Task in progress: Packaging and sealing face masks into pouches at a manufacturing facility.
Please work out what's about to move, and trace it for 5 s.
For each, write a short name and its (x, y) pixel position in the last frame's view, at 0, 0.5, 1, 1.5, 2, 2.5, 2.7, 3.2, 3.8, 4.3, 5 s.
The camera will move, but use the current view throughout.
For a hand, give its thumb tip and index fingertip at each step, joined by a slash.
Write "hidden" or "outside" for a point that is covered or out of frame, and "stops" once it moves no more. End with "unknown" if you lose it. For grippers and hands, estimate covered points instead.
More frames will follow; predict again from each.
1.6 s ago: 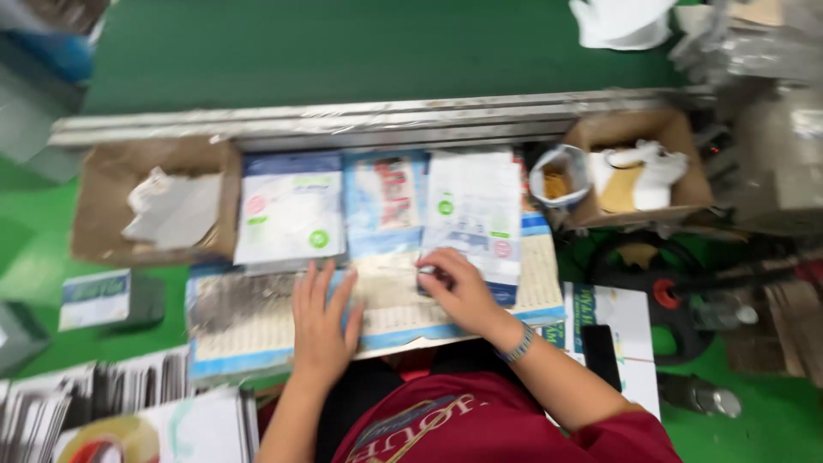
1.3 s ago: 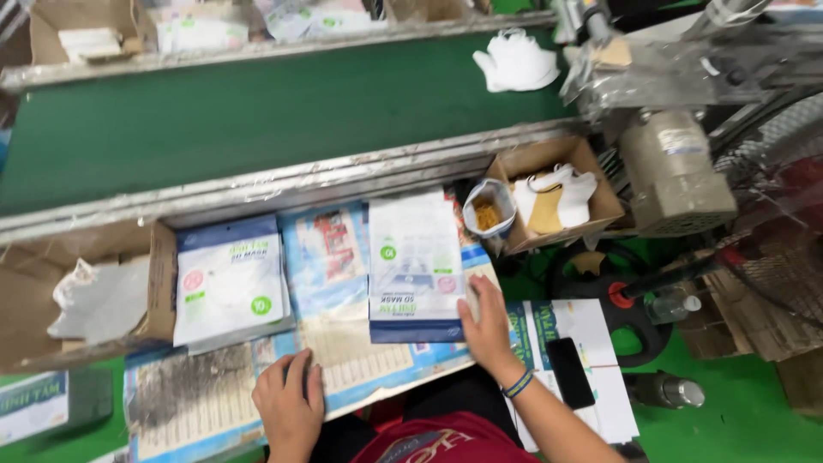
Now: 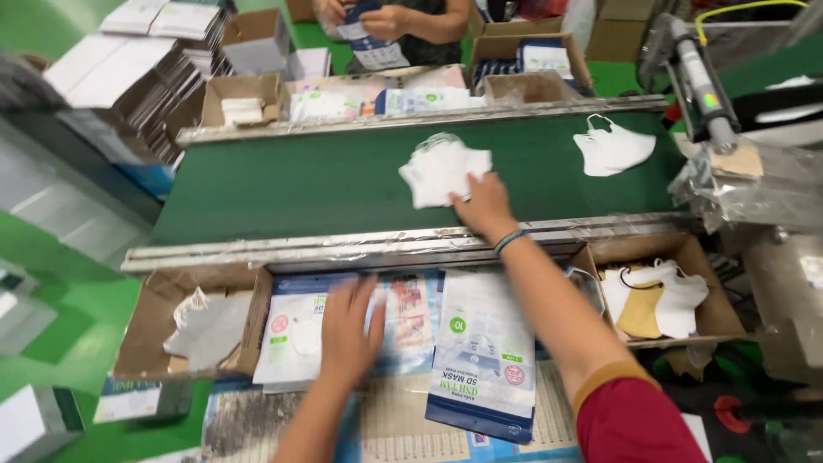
stack of white masks: (445, 172) (442, 179) outside outside outside outside outside outside outside outside outside
white and blue mask pouch: (485, 352) (485, 352) (485, 352) (485, 352) (485, 352) (485, 352) (485, 352) (488, 398) (480, 459) outside outside
left hand: (382, 305)/(371, 282) (439, 197)/(408, 171) outside/(301, 433) outside outside outside outside outside outside outside outside
right hand: (454, 198)/(474, 178) (460, 193)/(476, 173) outside/(341, 448) outside outside outside outside outside/(467, 462) outside/(450, 461) outside/(416, 462) outside

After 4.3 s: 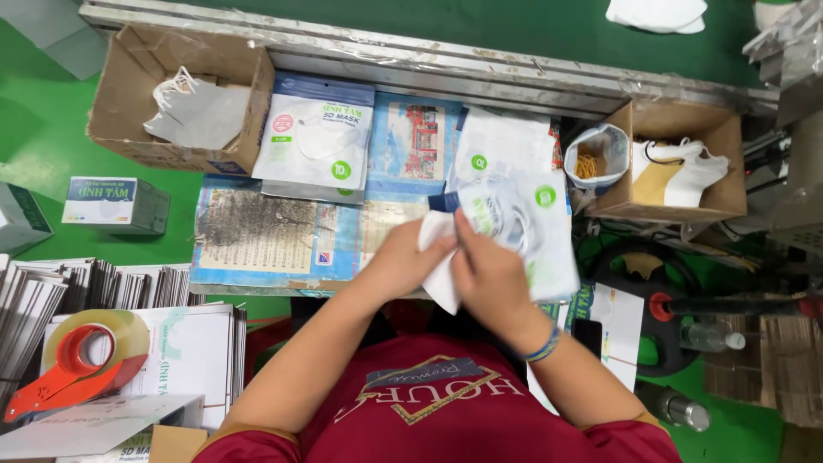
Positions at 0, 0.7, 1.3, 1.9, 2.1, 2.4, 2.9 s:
stack of white masks: (444, 257) (463, 271) hidden hidden hidden hidden hidden
white and blue mask pouch: (512, 234) (503, 263) (503, 276) (503, 291) (472, 298) (368, 174) (295, 123)
left hand: (447, 239)/(447, 231) (476, 289)/(489, 283) (480, 357)/(486, 349) (452, 341)/(449, 325) (423, 327)/(415, 315) (310, 148)/(277, 110) (326, 139)/(301, 100)
right hand: (462, 252)/(458, 215) (434, 350)/(435, 296) (513, 238)/(500, 204) (512, 274)/(504, 260) (492, 280)/(500, 281) (401, 123)/(405, 148) (366, 200)/(359, 189)

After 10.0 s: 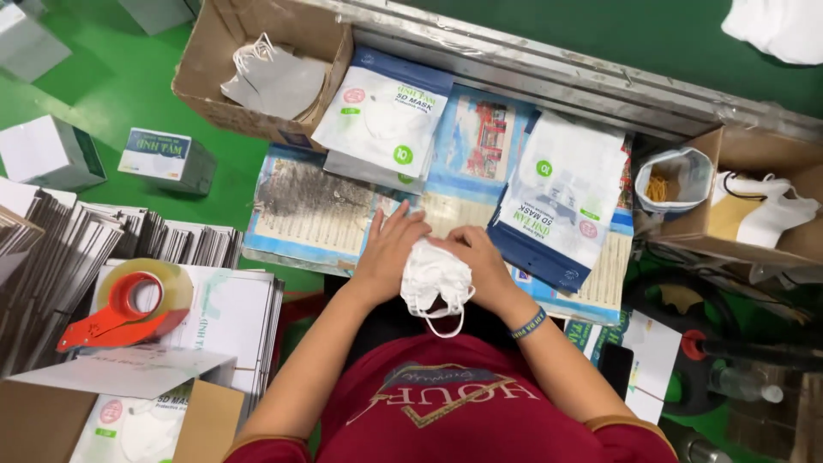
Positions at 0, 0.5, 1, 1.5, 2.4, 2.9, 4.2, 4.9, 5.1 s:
stack of white masks: (436, 277) (467, 307) (511, 295) (510, 223) hidden hidden hidden hidden hidden
white and blue mask pouch: (561, 197) (561, 197) (563, 154) (555, 204) (503, 304) (506, 294) (402, 81) hidden hidden
stack of filled mask pouches: hidden hidden hidden hidden hidden hidden (396, 93) (365, 153) (285, 241)
left hand: (425, 250)/(425, 218) (446, 274)/(453, 256) (514, 290)/(505, 274) (503, 219)/(507, 213) (506, 310)/(516, 309) (499, 263)/(489, 229) (404, 91)/(386, 54) (356, 215)/(311, 165) (287, 304)/(216, 250)
right hand: (444, 256)/(433, 230) (516, 237)/(515, 218) (562, 210)/(562, 198) (552, 196)/(538, 188) (500, 311)/(497, 263) (516, 275)/(510, 268) (409, 71)/(406, 77) (385, 227)/(375, 170) (319, 312)/(291, 259)

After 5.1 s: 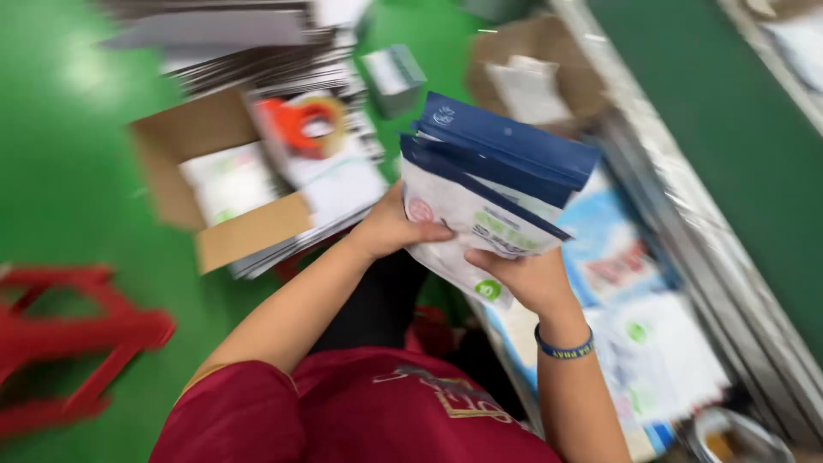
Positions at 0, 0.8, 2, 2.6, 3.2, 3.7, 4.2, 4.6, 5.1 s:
stack of filled mask pouches: (489, 199) (254, 227) hidden hidden hidden hidden hidden hidden hidden
printed cardboard mask box: (221, 177) (221, 177) (218, 199) (234, 206) (236, 218) (203, 229) stops
orange tape dispenser: (302, 126) (302, 126) (302, 126) (323, 153) (274, 212) (276, 203) (261, 200) (262, 195) (239, 209)
left hand: (442, 238)/(434, 165) (250, 220)/(233, 197) (243, 246)/(229, 218) (213, 222)/(212, 198) (215, 217)/(216, 194) (211, 189)/(232, 198) (208, 203)/(216, 201) (195, 190)/(208, 199) (163, 204)/(180, 219)
right hand: (466, 262)/(483, 213) (351, 228)/(344, 222) (266, 167)/(279, 155) (329, 184)/(331, 155) (267, 197)/(288, 201) (271, 194)/(284, 196) (247, 182)/(278, 191) (243, 187)/(273, 186) (217, 205)/(258, 194)

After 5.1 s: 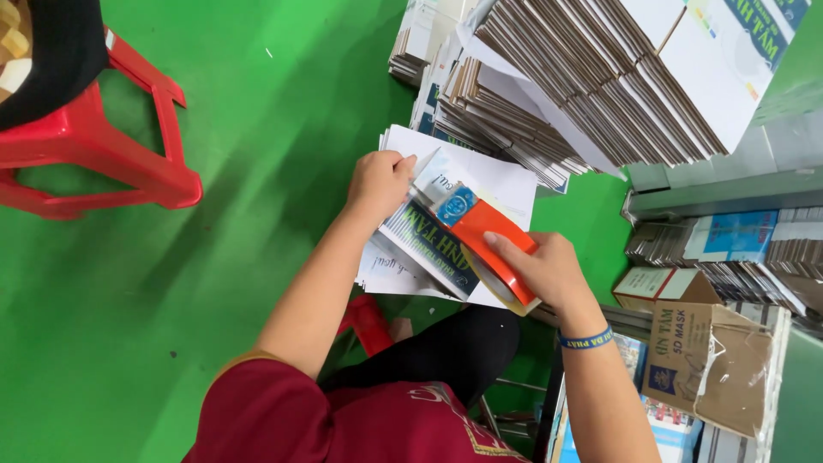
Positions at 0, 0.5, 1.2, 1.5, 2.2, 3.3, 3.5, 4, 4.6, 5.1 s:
printed cardboard mask box: (437, 225) (437, 225) (448, 234) (443, 228) (458, 225) (445, 226) (424, 228) (719, 353) hidden hidden
orange tape dispenser: (489, 247) (474, 238) (482, 233) (532, 271) (549, 310) (573, 218) (573, 218) (573, 218) (573, 218) hidden
flat printed carton blank: (714, 54) (714, 54) (714, 54) (714, 54) (714, 54) (714, 54) (714, 54) (714, 54) outside (532, 349)
left hand: (415, 159)/(409, 179) (403, 165)/(396, 179) (433, 180)/(425, 139) (429, 179)/(423, 142) (428, 182)/(431, 148) (402, 192)/(401, 173) (358, 201)/(369, 207) (657, 222)/(655, 188) (700, 105)/(732, 87) (567, 305)/(579, 293)
right hand: (492, 241)/(510, 248) (467, 223)/(502, 253) (471, 218)/(506, 249) (526, 262)/(548, 285) (547, 296)/(557, 318) (478, 244)/(513, 216) (490, 260)/(488, 239) (748, 436)/(729, 402) outside (587, 292)/(566, 257)

